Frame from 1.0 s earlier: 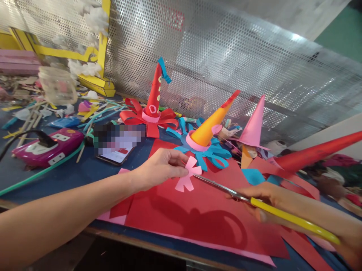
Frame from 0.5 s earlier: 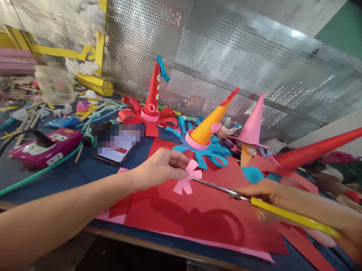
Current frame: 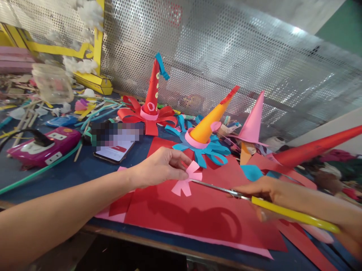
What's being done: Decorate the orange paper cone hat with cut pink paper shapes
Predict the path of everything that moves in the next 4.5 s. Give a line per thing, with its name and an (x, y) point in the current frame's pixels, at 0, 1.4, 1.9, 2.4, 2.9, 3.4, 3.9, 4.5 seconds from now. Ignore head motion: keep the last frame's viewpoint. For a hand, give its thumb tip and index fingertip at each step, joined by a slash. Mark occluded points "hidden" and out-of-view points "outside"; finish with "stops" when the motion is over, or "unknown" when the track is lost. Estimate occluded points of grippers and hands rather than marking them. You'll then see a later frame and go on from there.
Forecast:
pink paper flower cutout: (187, 178) (186, 179) (187, 167) (189, 163) (188, 164) (187, 164) (186, 161) (187, 157)
yellow-handled scissors: (255, 200) hidden (250, 198) (239, 204) (239, 203) (236, 202) (233, 202) (226, 200)
left hand: (189, 178)/(192, 169) (188, 178)/(192, 169) (188, 168)/(189, 163) (190, 164)/(189, 157) (190, 164)/(186, 160) (190, 165)/(185, 163) (190, 161)/(183, 157) (188, 157)/(184, 152)

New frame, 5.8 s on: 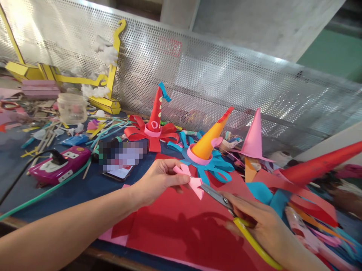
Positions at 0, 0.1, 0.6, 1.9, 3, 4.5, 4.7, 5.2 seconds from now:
yellow-handled scissors: (236, 217) (235, 218) (233, 218) (228, 220) (224, 222) (220, 219) stops
right hand: (226, 221)/(219, 194) (225, 221)/(219, 195) (222, 223)/(217, 197) (220, 221)/(219, 197) (213, 221)/(207, 202) (210, 219)/(205, 198) stops

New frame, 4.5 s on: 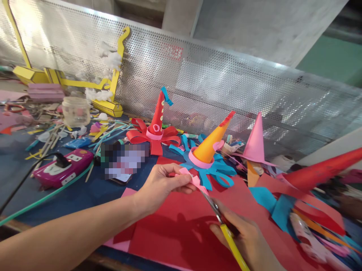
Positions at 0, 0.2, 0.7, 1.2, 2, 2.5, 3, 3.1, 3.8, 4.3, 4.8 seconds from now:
pink paper flower cutout: (192, 179) (193, 179) (193, 178) (192, 176) (192, 183) (197, 180) (195, 179) (192, 176) (198, 169) (206, 167) (200, 164)
yellow-handled scissors: (223, 225) (223, 225) (223, 226) (231, 214) (210, 225) stops
left hand: (193, 176)/(190, 181) (192, 176)/(189, 181) (192, 176)/(190, 181) (189, 176)/(188, 178) (190, 187)/(188, 188) (193, 179)/(192, 181) (194, 184)/(188, 172) (192, 180)/(185, 172) (190, 180)/(185, 171) (202, 172)/(195, 170) (196, 168)/(188, 164)
right hand: (213, 225)/(208, 203) (212, 226)/(208, 204) (212, 226)/(207, 204) (218, 219)/(212, 200) (213, 193)/(210, 195) (205, 180)/(203, 187) (205, 178)/(201, 182) (210, 173)/(203, 176) (209, 177)/(209, 180) (217, 175)/(214, 174) (222, 201)/(219, 200)

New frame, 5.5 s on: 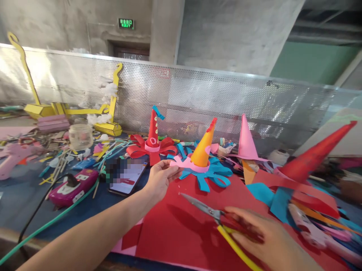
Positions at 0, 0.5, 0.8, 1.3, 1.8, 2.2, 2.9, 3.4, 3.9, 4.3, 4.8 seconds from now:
pink paper flower cutout: (182, 163) (184, 166) (189, 169) (184, 171) (173, 164) (173, 164) (179, 170) (186, 173) (190, 176) (192, 177) (191, 179)
yellow-handled scissors: (223, 223) (216, 189) (213, 170) (210, 174) (217, 176) (215, 176) (212, 177) (209, 175) (211, 177) (224, 198) (221, 206)
left hand: (179, 167)/(174, 164) (182, 169)/(176, 167) (185, 173)/(178, 169) (192, 180)/(190, 176) (180, 169)/(176, 167) (181, 169)/(177, 168) (188, 176)/(183, 175) (188, 175)/(183, 176) (185, 173)/(180, 175) (187, 171)/(184, 175) (186, 170)/(183, 176)

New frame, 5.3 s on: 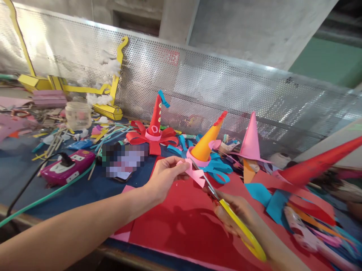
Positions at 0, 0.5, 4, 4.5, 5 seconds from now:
pink paper flower cutout: (194, 173) (195, 173) (186, 177) (187, 178) (189, 171)
yellow-handled scissors: (222, 202) (223, 203) (248, 215) (256, 216) (252, 196)
left hand: (190, 163)/(186, 170) (190, 164)/(186, 170) (197, 174)/(193, 169) (200, 180)/(196, 173) (192, 169)/(189, 164)
right hand: (212, 208)/(207, 193) (209, 207)/(204, 197) (237, 220)/(225, 212) (250, 226)/(237, 213) (240, 197)/(227, 191)

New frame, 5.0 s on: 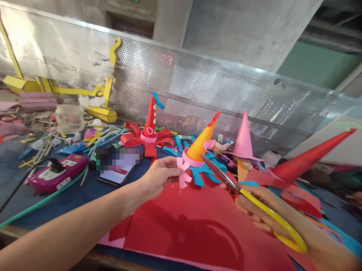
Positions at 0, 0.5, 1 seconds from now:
pink paper flower cutout: (183, 172) (181, 166) (182, 164)
yellow-handled scissors: (244, 194) (223, 176) (205, 164)
left hand: (186, 170)/(184, 165) (183, 167)/(176, 164) (186, 170)/(180, 162)
right hand: (233, 195)/(221, 190) (206, 180)/(206, 171) (190, 169)/(193, 158)

